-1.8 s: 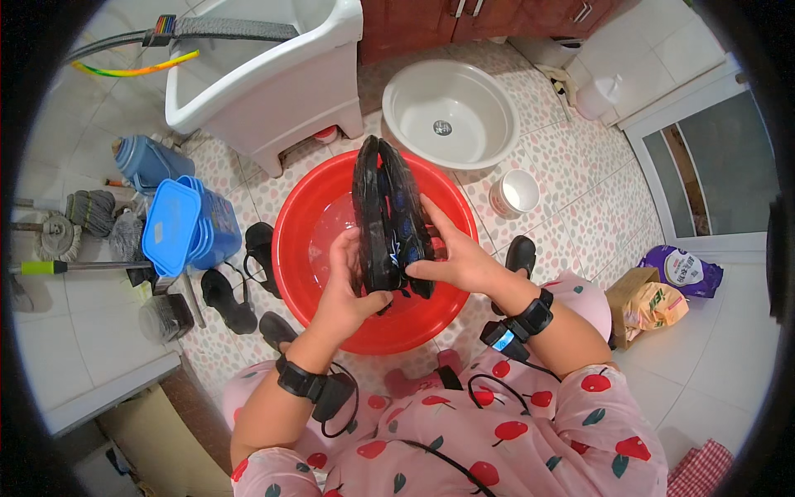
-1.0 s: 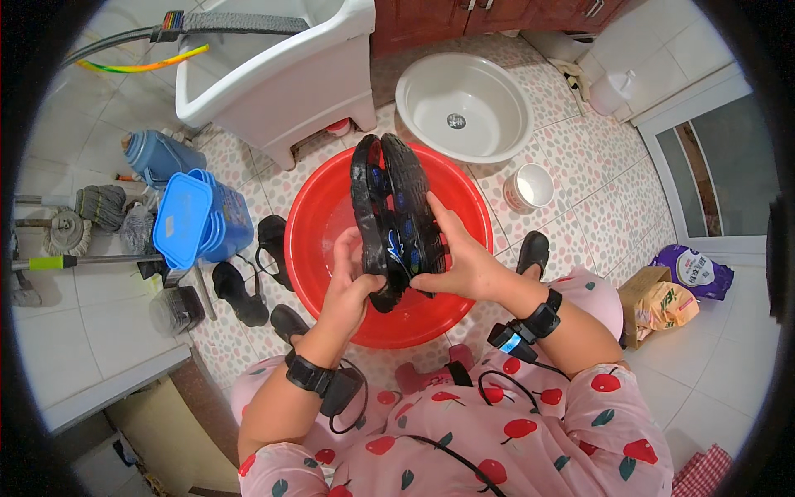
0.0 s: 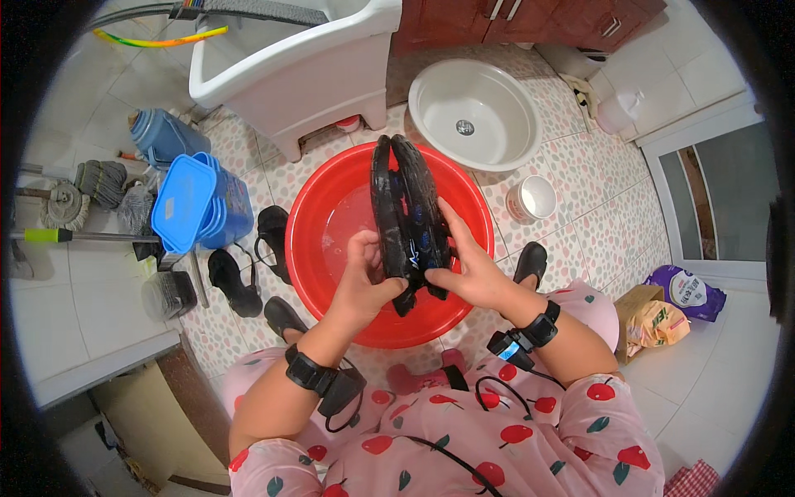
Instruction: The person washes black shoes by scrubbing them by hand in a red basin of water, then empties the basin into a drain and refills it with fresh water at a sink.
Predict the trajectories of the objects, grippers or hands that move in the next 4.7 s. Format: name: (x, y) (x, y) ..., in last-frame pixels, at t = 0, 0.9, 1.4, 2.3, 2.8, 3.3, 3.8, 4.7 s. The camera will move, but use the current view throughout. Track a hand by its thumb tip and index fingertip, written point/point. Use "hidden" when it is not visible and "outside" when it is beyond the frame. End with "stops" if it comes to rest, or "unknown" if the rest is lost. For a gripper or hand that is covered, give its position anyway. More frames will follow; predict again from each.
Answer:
black shoe with blue markings: (390, 224) (390, 222) (383, 221) (354, 195) (373, 205) (393, 201) (367, 208) (310, 203)
black shoe with blue markings: (425, 214) (425, 225) (414, 218) (422, 209) (406, 216) (419, 244) (378, 222) (274, 180)
left hand: (403, 284)/(384, 236) (418, 288)/(390, 244) (415, 284)/(387, 240) (404, 255)/(360, 222) (415, 263)/(373, 223) (418, 265)/(379, 219) (426, 255)/(360, 217) (339, 226)/(308, 191)
right hand: (429, 279)/(441, 203) (452, 273)/(439, 203) (436, 278)/(437, 200) (443, 255)/(461, 184) (433, 261)/(446, 186) (441, 269)/(448, 193) (428, 296)/(432, 215) (448, 243)/(455, 183)

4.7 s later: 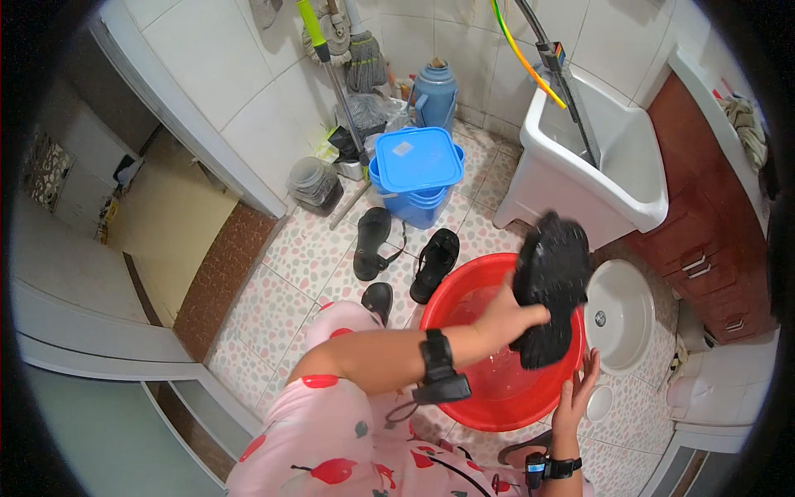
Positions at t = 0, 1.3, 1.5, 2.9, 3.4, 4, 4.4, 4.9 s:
black shoe with blue markings: (550, 288) (298, 223) stops
black shoe with blue markings: (574, 267) (272, 206) (270, 201) (280, 198) (280, 198) hidden hidden hidden
black platform sandal with ankle strap: (371, 244) (371, 244) (371, 244) (374, 242) (346, 236) (503, 328) (496, 345) (491, 350)
left hand: (543, 314)/(539, 275) (296, 231)/(288, 223) (295, 227)/(286, 223) (386, 266)/(364, 241) (339, 231)/(349, 240) (505, 339)/(498, 323) (480, 366)/(480, 333) (480, 359)/(470, 343)
right hand: (570, 379)/(599, 352) (561, 399)/(567, 389) (557, 400)/(563, 391) (532, 410)/(534, 406) (531, 426)/(533, 422) (533, 353)/(513, 350) (489, 360)/(489, 358) (487, 355)/(496, 362)

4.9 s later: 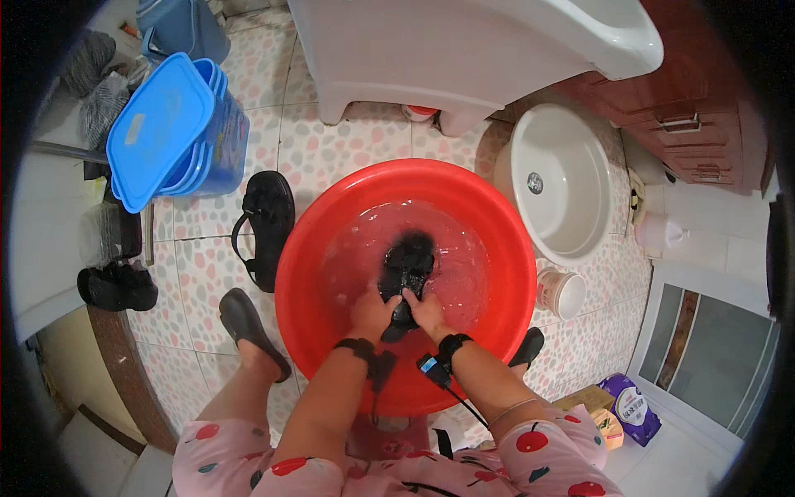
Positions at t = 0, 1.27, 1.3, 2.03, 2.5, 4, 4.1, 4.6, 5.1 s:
left hand: (397, 300)/(375, 283) (394, 305)/(392, 305) (395, 305)/(392, 305) (407, 294)/(394, 300) (403, 277)/(417, 294) (384, 294)/(380, 303) (393, 293)/(379, 297) (385, 310)/(386, 312) (404, 322)/(380, 295)
right hand: (403, 293)/(419, 288) (401, 312)/(406, 288) (403, 313)/(407, 290) (405, 342)/(410, 303) (411, 326)/(416, 287) (400, 312)/(398, 280) (401, 304)/(408, 272) (391, 294)/(406, 264) (386, 297)/(399, 264)

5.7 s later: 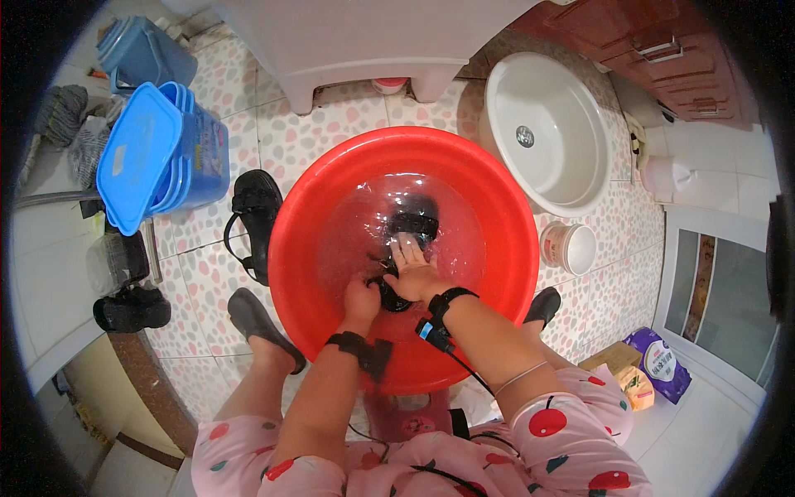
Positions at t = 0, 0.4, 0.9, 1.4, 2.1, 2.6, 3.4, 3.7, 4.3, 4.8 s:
black platform sandal with ankle strap: (407, 248) (412, 247) (409, 245) (415, 243) (419, 241) (417, 249) (418, 246) (421, 247) (411, 244) (400, 227)
left hand: (371, 277)/(362, 277) (382, 286)/(382, 290) (407, 295)/(381, 290) (410, 292)/(392, 293) (414, 290)/(393, 291) (415, 292)/(385, 287) (420, 291)/(395, 290) (425, 293)/(397, 289) (434, 290)/(419, 289) (414, 277)/(367, 254)
right hand: (386, 278)/(396, 243) (389, 281)/(399, 242) (405, 265)/(404, 240) (432, 283)/(435, 287) (428, 295)/(425, 301) (394, 229)/(417, 200) (408, 223)/(422, 219) (410, 224)/(421, 222) (405, 261)/(392, 231) (412, 273)/(434, 238)

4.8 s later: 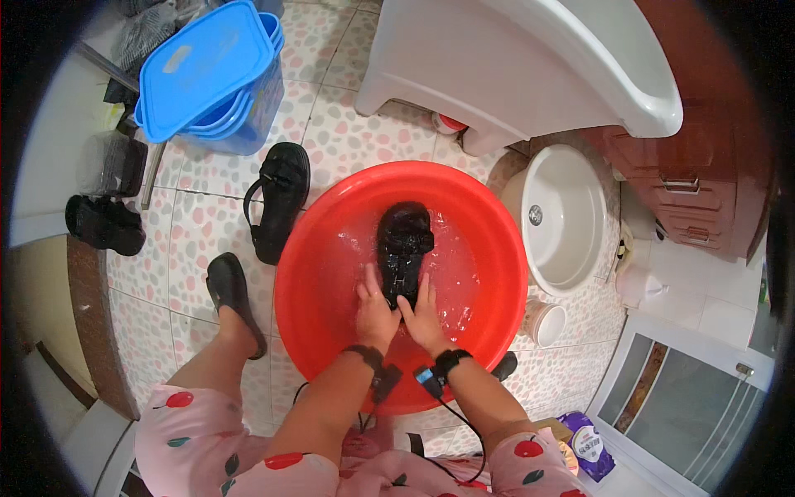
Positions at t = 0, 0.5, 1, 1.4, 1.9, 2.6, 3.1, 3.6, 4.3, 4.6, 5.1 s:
black platform sandal with ankle strap: (402, 255) (400, 258) (409, 297) (426, 341) (454, 380) (437, 347) (422, 362) (427, 397) (429, 402) (437, 403) (416, 394)
left hand: (399, 304)/(364, 269) (392, 303)/(375, 259) (405, 317)/(397, 309) (439, 346)/(415, 313) (446, 425)/(444, 340) (423, 369)/(406, 342) (423, 342)/(433, 359) (426, 337)/(442, 334) (412, 317)/(427, 308) (425, 373)/(431, 304) (401, 356)/(407, 314)
right hand: (400, 300)/(428, 276) (399, 260)/(410, 278) (413, 300)/(421, 292) (458, 328)/(419, 324) (468, 380)/(438, 363) (436, 381)/(424, 354) (418, 425)/(426, 366) (446, 453)/(441, 396) (449, 458)/(451, 418) (456, 449)/(460, 412) (438, 445)/(431, 421)

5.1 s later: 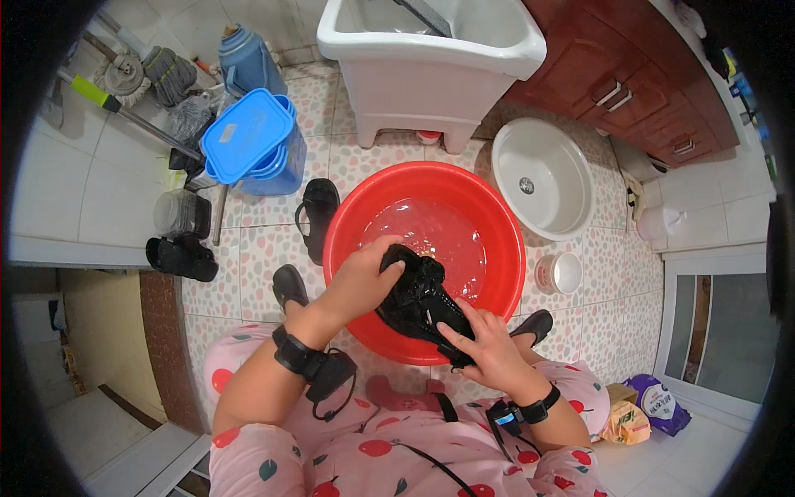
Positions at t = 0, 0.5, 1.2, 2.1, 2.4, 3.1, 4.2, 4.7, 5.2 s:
black platform sandal with ankle strap: (424, 306) (427, 302) (435, 299) (436, 294) (439, 297) (427, 298) (421, 245) (418, 241) (438, 283)
left hand: (403, 271)/(402, 243) (401, 267)/(400, 251) (405, 268)/(415, 245) (405, 263)/(412, 234) (406, 286)/(421, 238) (399, 248)/(402, 238) (382, 280)/(379, 259) (398, 281)/(396, 258) (431, 275)/(430, 258)
right hand: (463, 370)/(440, 329) (473, 363)/(449, 326) (474, 359)/(454, 319) (478, 352)/(457, 314) (478, 357)/(456, 317) (468, 359)/(447, 320) (430, 290)/(427, 259) (423, 287)/(426, 249) (446, 270)/(433, 276)

